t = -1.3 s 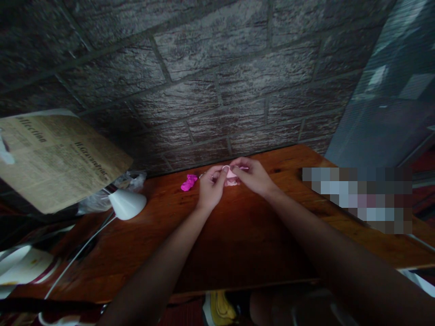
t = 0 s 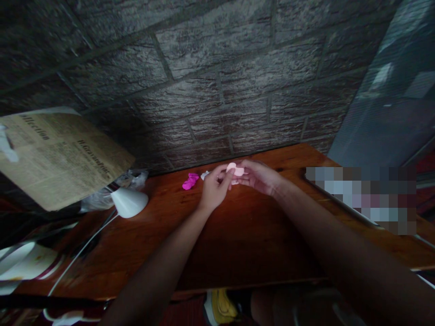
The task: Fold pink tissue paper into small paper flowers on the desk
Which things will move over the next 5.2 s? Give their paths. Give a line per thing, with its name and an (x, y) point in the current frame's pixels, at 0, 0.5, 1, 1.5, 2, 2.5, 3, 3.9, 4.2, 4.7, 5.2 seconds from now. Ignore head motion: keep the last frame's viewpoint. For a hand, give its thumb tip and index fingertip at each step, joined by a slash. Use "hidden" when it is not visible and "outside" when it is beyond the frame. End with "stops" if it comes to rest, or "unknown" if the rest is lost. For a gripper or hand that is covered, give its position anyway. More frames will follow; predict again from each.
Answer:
left hand: (234, 170)/(234, 169) (237, 171)/(236, 175) (238, 172)/(238, 173) (232, 168)/(232, 170) (231, 167)/(230, 170) (231, 167)/(230, 169) (231, 169)/(228, 166) stops

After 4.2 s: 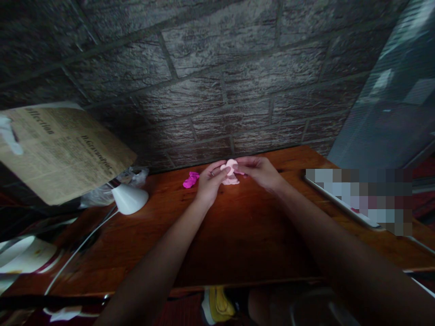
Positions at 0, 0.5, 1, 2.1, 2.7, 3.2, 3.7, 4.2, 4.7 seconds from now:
right hand: (233, 168)/(231, 165) (231, 164)/(230, 168) (232, 169)/(229, 166) (234, 175)/(228, 169) (232, 174)/(229, 171) (235, 172)/(229, 168) (235, 173)/(229, 169) (235, 178)/(226, 173) (234, 178)/(229, 177)

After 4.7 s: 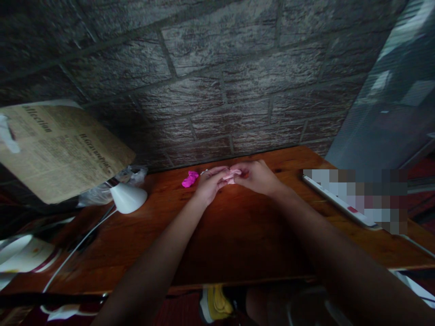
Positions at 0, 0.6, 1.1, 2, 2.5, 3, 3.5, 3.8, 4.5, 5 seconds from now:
pale pink tissue paper flower: (232, 174) (230, 174) (232, 174) (228, 171) (219, 165) (224, 167) (226, 169) (227, 172) (227, 169) (230, 173)
left hand: (232, 171)/(228, 168) (231, 171)/(230, 167) (231, 170)/(229, 168) (228, 169)/(227, 165) (221, 166)/(215, 158) (226, 168)/(221, 161) (229, 169)/(226, 164) (229, 168)/(228, 167) (226, 165)/(228, 167) (231, 170)/(232, 170)
right hand: (233, 178)/(228, 177) (235, 171)/(230, 170) (233, 178)/(226, 175) (251, 150)/(251, 147) (231, 170)/(230, 169) (236, 172)/(228, 175) (230, 169)/(225, 168) (229, 171)/(227, 171) (229, 166)/(230, 169) (229, 171)/(226, 165)

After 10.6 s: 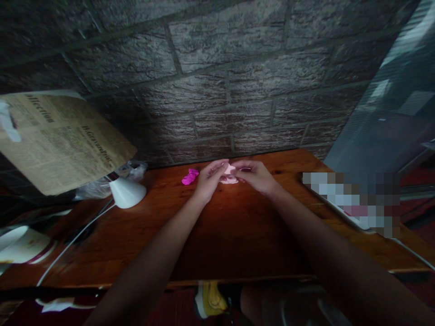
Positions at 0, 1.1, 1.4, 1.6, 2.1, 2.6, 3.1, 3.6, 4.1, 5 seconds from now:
left hand: (230, 165)/(228, 162) (231, 168)/(231, 168) (230, 166)/(229, 168) (231, 167)/(229, 167) (233, 168)/(231, 169) (236, 169)/(234, 170) (233, 168)/(230, 166) (233, 168)/(230, 168) (235, 168)/(233, 168) (231, 168)/(228, 164)
right hand: (230, 173)/(229, 170) (231, 167)/(230, 166) (231, 166)/(229, 168) (230, 166)/(229, 168) (230, 171)/(229, 169) (233, 170)/(231, 167) (240, 162)/(239, 159) (232, 168)/(231, 169) (242, 162)/(240, 161) (232, 168)/(228, 162)

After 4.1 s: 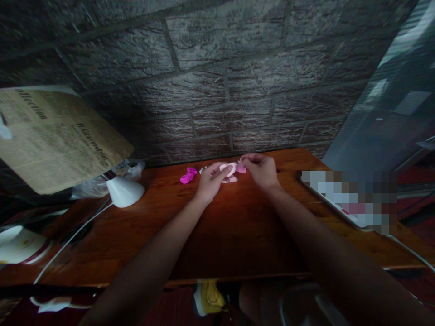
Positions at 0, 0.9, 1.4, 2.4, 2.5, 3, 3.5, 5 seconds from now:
pale pink tissue paper flower: (228, 168) (227, 166) (226, 166) (227, 164) (227, 165) (226, 165) (226, 167) (221, 163)
left hand: (234, 166)/(232, 167) (231, 166)/(227, 162) (230, 166)/(227, 164) (230, 166)/(228, 162) (229, 166)/(226, 162) (229, 166)/(225, 162) (230, 167)/(226, 163) (225, 163)/(219, 159)
right hand: (241, 161)/(240, 160) (232, 166)/(227, 161) (230, 166)/(227, 165) (233, 171)/(229, 174) (232, 176)/(227, 179) (230, 171)/(224, 164) (229, 165)/(226, 165) (226, 168)/(225, 158)

